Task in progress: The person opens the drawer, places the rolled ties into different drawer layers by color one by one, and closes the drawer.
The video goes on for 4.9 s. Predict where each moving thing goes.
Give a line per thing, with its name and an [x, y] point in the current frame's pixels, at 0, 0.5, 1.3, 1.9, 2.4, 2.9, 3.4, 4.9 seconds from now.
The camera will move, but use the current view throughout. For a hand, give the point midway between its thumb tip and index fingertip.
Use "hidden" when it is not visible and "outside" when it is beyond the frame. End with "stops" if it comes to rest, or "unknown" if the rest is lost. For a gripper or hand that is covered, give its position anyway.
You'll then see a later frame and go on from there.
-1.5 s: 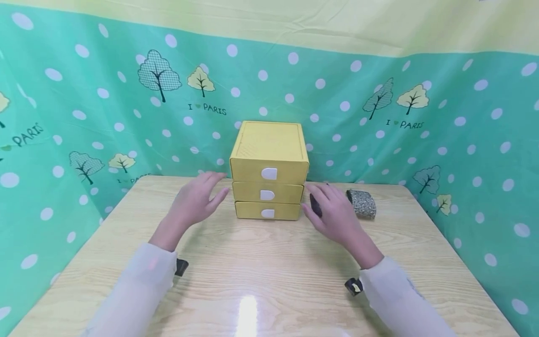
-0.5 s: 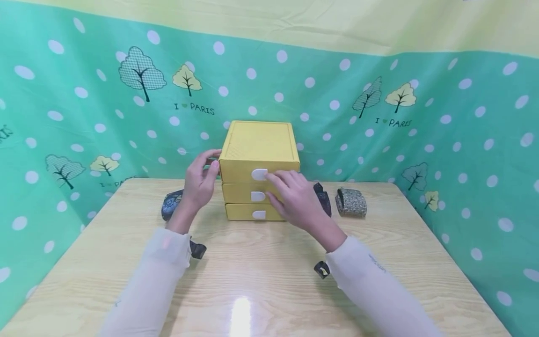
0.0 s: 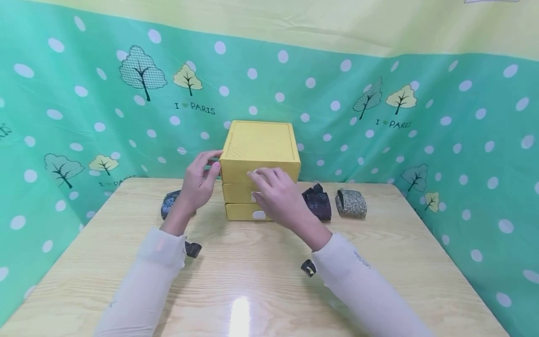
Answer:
yellow drawer with white handle: [259, 172] [259, 172] [260, 171] [261, 172] [260, 173] [261, 176] [261, 178] [260, 183]
right hand: [249, 183] [245, 182] [253, 172] [254, 172] [253, 173] [253, 178] [252, 183] [250, 198]

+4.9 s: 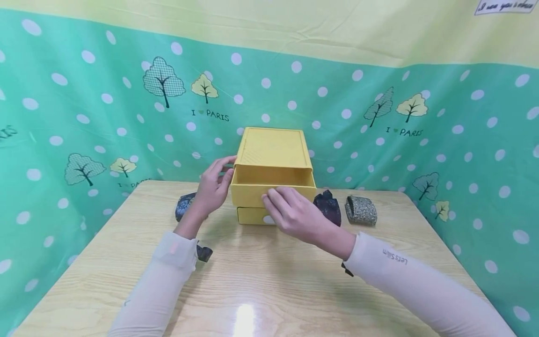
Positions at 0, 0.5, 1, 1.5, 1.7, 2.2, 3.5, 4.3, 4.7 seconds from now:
yellow drawer with white handle: [274, 186] [273, 188] [274, 189] [274, 189] [274, 190] [274, 194] [273, 200] [273, 205] [272, 207]
right hand: [263, 200] [260, 206] [261, 208] [260, 210] [261, 211] [264, 215] [261, 229] [260, 240] [260, 246]

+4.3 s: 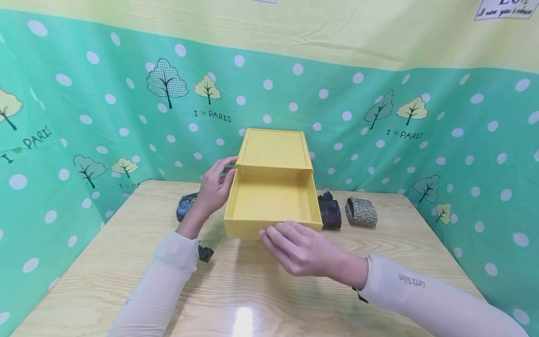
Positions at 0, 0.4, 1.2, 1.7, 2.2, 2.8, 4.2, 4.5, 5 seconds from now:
rolled dark purple floral tie: [330, 213] [330, 213] [330, 213] [330, 213] [330, 213] [330, 213] [327, 211] [327, 208] [332, 197]
right hand: [262, 239] [261, 245] [268, 237] [316, 191] [335, 186] [324, 201] [318, 212] [321, 208] [328, 197]

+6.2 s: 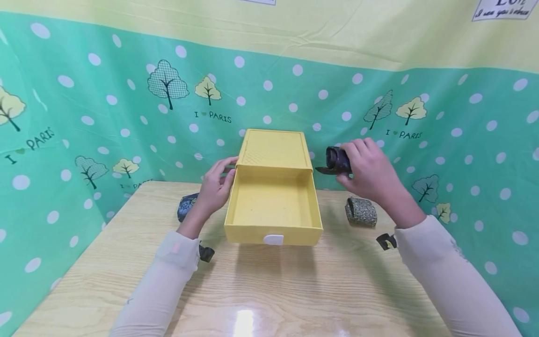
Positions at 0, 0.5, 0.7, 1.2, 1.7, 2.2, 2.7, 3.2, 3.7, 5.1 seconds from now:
rolled dark purple floral tie: [339, 160] [335, 148] [330, 149] [308, 162] [290, 174] [281, 185] [278, 195] [277, 200] stops
right hand: [340, 160] [336, 151] [332, 152] [309, 165] [289, 177] [278, 192] [276, 199] [271, 211] [272, 212] [268, 217]

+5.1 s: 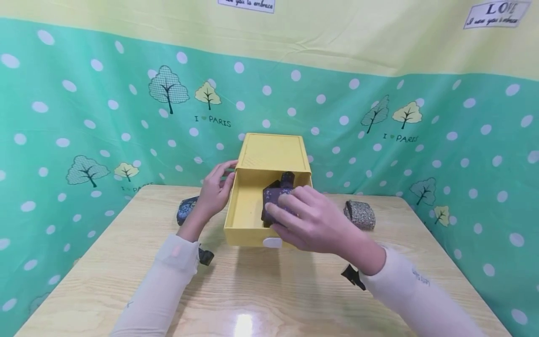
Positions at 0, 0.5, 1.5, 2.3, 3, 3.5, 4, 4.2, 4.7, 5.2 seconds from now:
yellow drawer with white handle: [273, 211] [272, 210] [273, 208] [274, 204] [274, 200] [274, 197] stops
right hand: [267, 217] [260, 241] [262, 238] [265, 228] [266, 218] [266, 214] [264, 213] stops

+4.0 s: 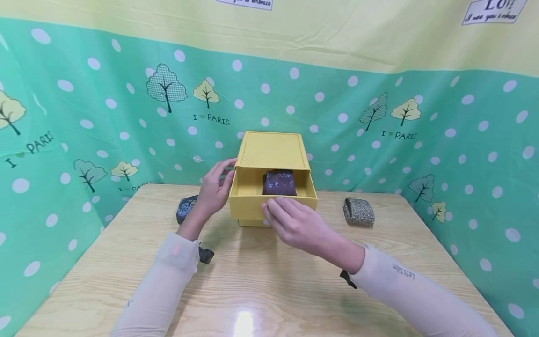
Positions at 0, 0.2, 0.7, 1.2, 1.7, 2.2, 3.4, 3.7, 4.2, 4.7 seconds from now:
right hand: [263, 211] [263, 211] [261, 211] [261, 209] [263, 203] [264, 198] [263, 193] stops

